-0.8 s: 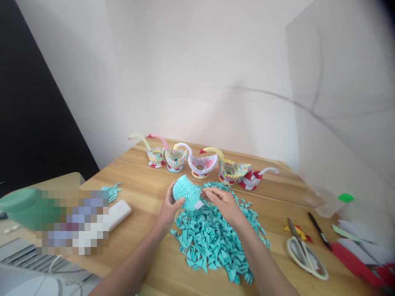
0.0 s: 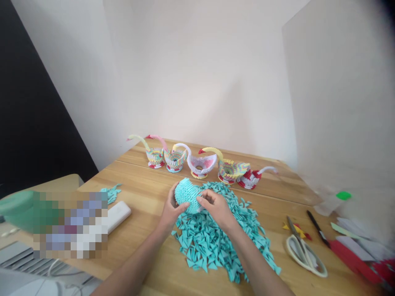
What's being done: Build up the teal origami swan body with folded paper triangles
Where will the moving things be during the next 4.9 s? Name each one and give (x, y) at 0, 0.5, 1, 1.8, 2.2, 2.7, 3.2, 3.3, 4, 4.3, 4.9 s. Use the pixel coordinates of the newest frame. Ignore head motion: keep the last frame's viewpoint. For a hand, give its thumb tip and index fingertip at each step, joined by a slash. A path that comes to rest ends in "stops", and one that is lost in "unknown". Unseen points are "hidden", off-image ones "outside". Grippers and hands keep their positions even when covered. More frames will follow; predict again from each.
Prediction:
teal origami swan body: (188, 196) (187, 193) (188, 195) (188, 197) (187, 196) (179, 188) (167, 194) (167, 194) (168, 191) (168, 192) (173, 204)
left hand: (188, 202)/(179, 183) (184, 198)/(177, 182) (187, 202)/(180, 183) (188, 203)/(180, 183) (188, 203)/(180, 183) (178, 194)/(168, 178) (169, 207)/(154, 186) (165, 210)/(150, 188) (173, 200)/(156, 180) (164, 198)/(155, 180) (157, 195)/(177, 198)
right hand: (197, 196)/(199, 200) (192, 203)/(192, 196) (192, 205)/(193, 197) (195, 200)/(194, 198) (195, 200)/(194, 198) (214, 187)/(211, 180) (208, 194)/(203, 186) (207, 200)/(202, 192) (186, 281)/(175, 272) (197, 227)/(192, 211) (183, 211)/(184, 192)

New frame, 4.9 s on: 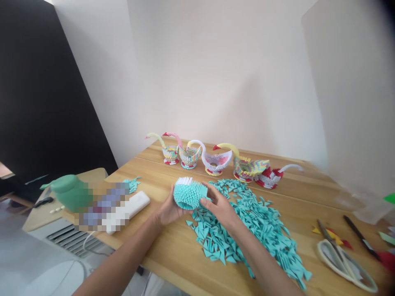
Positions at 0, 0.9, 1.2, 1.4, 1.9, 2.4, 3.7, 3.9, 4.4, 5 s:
teal origami swan body: (189, 194) (183, 186) stops
small teal folding paper: hidden hidden hidden hidden hidden hidden (271, 246) (265, 249) (236, 208) (233, 207)
left hand: (174, 185)/(193, 190) (186, 195)/(173, 175) unknown
right hand: (201, 198)/(200, 183) (247, 215)/(243, 199) (346, 277)/(337, 264) outside outside outside (268, 246)/(269, 244) (264, 244)/(264, 246) (241, 211)/(236, 210) (239, 210)/(232, 209)

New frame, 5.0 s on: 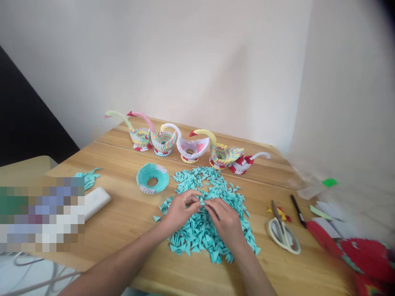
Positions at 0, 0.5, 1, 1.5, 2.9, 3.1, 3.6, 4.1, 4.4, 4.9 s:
left hand: (202, 204)/(202, 197) (198, 206)/(202, 194) (198, 206)/(202, 192) (200, 206)/(198, 211) (201, 201)/(197, 211) (201, 202)/(197, 212) (203, 213)/(203, 206) (202, 211)/(207, 203) (199, 210)/(209, 208) (202, 211)/(201, 211)

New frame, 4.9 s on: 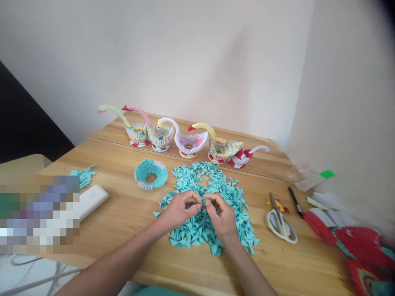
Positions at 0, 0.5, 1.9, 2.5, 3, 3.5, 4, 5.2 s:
left hand: (201, 206)/(200, 206) (201, 205)/(199, 206) (200, 198)/(196, 202) (198, 196)/(195, 198) (197, 198)/(196, 203) (198, 196)/(199, 201) (201, 198)/(200, 200) (198, 202)/(200, 206)
right hand: (207, 200)/(202, 198) (207, 201)/(200, 197) (214, 207)/(207, 202) (206, 216)/(205, 220) (201, 200)/(202, 203) (202, 198)/(204, 206) (203, 198)/(206, 206) (206, 196)/(205, 204)

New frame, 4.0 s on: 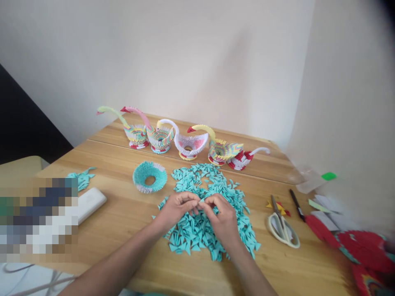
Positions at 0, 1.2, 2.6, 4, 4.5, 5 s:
left hand: (201, 202)/(200, 204) (198, 206)/(200, 210) (199, 206)/(199, 206) (200, 201)/(195, 211) (202, 207)/(197, 214) (200, 201)/(194, 209)
right hand: (203, 201)/(206, 210) (206, 199)/(205, 208) (211, 202)/(206, 205) (200, 205)/(198, 203) (203, 200)/(209, 213) (217, 206)/(210, 211)

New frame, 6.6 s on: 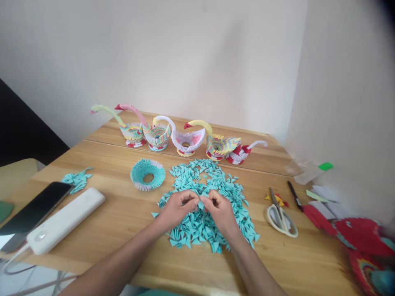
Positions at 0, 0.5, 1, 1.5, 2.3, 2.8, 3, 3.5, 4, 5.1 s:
left hand: (199, 200)/(198, 205) (201, 202)/(198, 204) (191, 196)/(197, 198) (193, 198)/(198, 198) (199, 198)/(198, 198) (196, 195)/(194, 201) (195, 195)/(193, 201) (195, 196)/(195, 201) stops
right hand: (202, 196)/(211, 207) (202, 196)/(204, 204) (201, 199)/(199, 190) (202, 199)/(195, 196) (202, 199)/(206, 208) (202, 198)/(202, 209) (202, 197)/(201, 208) stops

